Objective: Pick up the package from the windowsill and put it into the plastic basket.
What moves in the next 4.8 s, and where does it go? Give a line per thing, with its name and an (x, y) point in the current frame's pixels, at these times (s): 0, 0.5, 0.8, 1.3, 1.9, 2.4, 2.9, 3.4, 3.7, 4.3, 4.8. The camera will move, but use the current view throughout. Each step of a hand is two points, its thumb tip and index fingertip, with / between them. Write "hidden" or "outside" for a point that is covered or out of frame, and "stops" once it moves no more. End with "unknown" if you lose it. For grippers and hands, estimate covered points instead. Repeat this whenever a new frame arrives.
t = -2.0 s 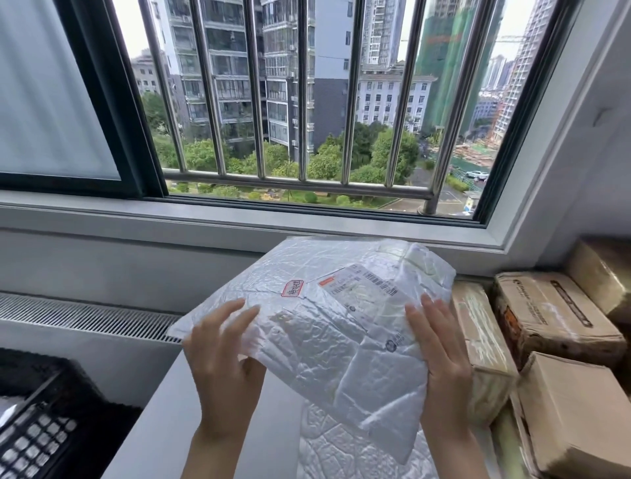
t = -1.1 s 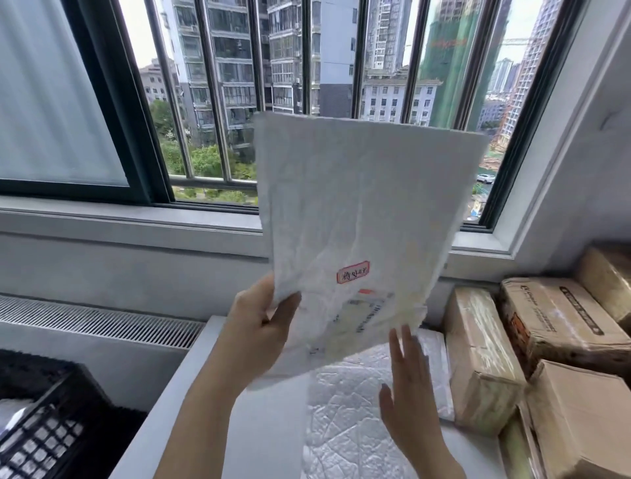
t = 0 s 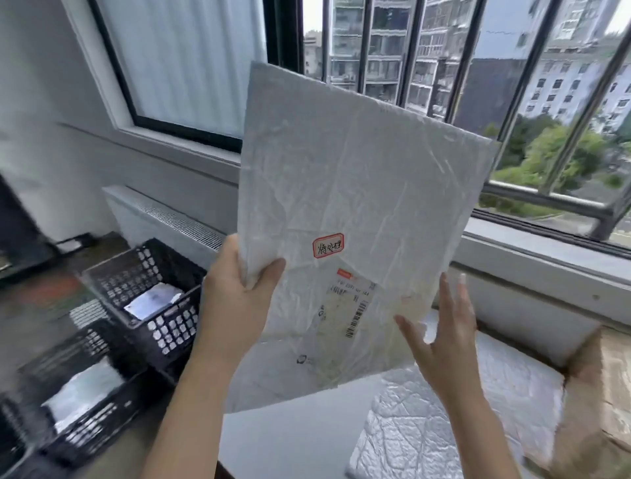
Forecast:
large white padded mailer: (345, 242) (12, 296) outside outside (12, 299) (79, 252) (153, 289) (161, 317) (164, 317) (168, 326) (174, 327)
left hand: (283, 259)/(271, 247) outside outside outside outside (39, 261)/(42, 257) (131, 287)/(129, 286) (151, 318)/(145, 323) (147, 325)/(147, 320) (159, 341)/(155, 327) (151, 325)/(153, 318)
right hand: (396, 318)/(440, 268) (93, 319)/(139, 255) outside/(23, 292) (23, 291)/(33, 266) (64, 273)/(56, 269) (113, 229)/(110, 226) (172, 265)/(169, 266) (183, 302)/(182, 297) (185, 309)/(176, 298) (189, 325)/(183, 311) (184, 305)/(182, 300)

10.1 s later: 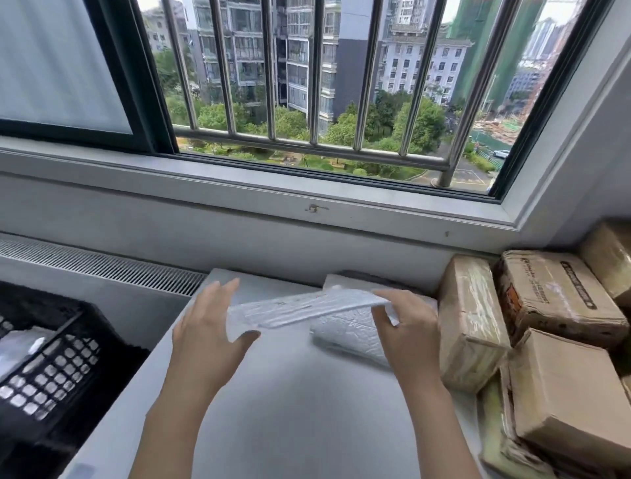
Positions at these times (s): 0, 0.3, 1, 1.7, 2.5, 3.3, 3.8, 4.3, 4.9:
small white padded mailer: (308, 308) (199, 341) outside outside outside (43, 372) (46, 379) (20, 358) (20, 358)
left hand: (252, 326)/(236, 274) (156, 378)/(143, 344) outside outside outside (15, 391)/(19, 365) (11, 405)/(34, 381) (7, 382)/(23, 370) outside
right hand: (379, 301)/(372, 292) (251, 321)/(243, 313) outside outside (39, 331)/(20, 328) (44, 381)/(58, 350) (57, 388)/(64, 364) (49, 365)/(60, 351) outside

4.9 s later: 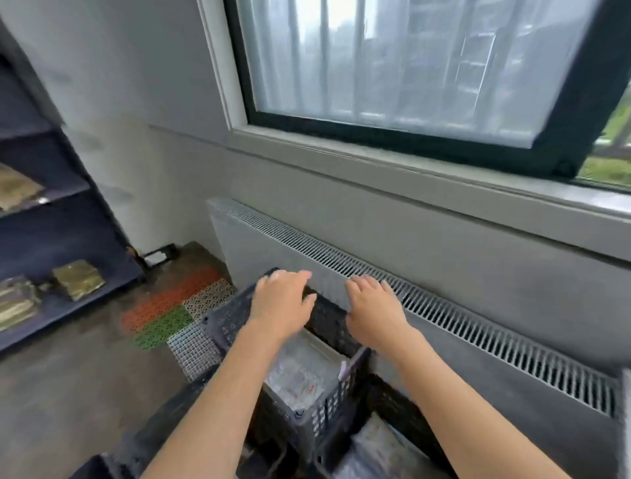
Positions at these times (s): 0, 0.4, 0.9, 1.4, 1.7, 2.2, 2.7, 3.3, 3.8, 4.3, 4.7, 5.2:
left hand: (315, 289)/(310, 268) (412, 406)/(400, 351) outside outside unknown
right hand: (346, 306)/(345, 278) (483, 421)/(468, 347) outside unknown

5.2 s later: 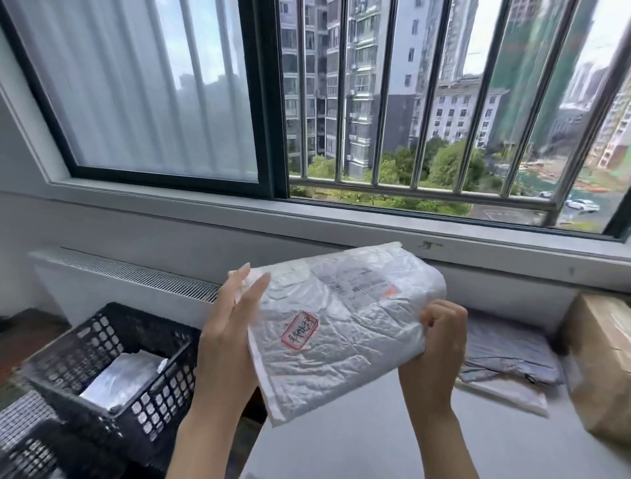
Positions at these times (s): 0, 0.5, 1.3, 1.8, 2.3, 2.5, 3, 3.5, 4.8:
oblong white padded mailer: (353, 317) (293, 320) outside (82, 304) (127, 339) (143, 359) (162, 396) (162, 400) (126, 381)

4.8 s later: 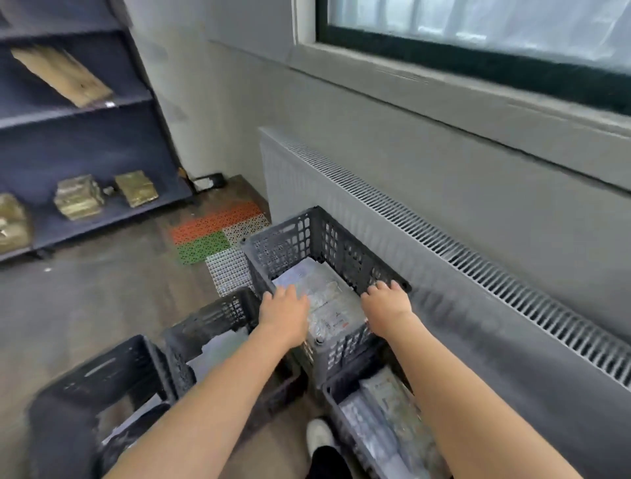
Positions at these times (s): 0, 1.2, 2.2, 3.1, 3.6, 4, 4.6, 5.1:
left hand: (304, 317)/(301, 297) outside outside unknown

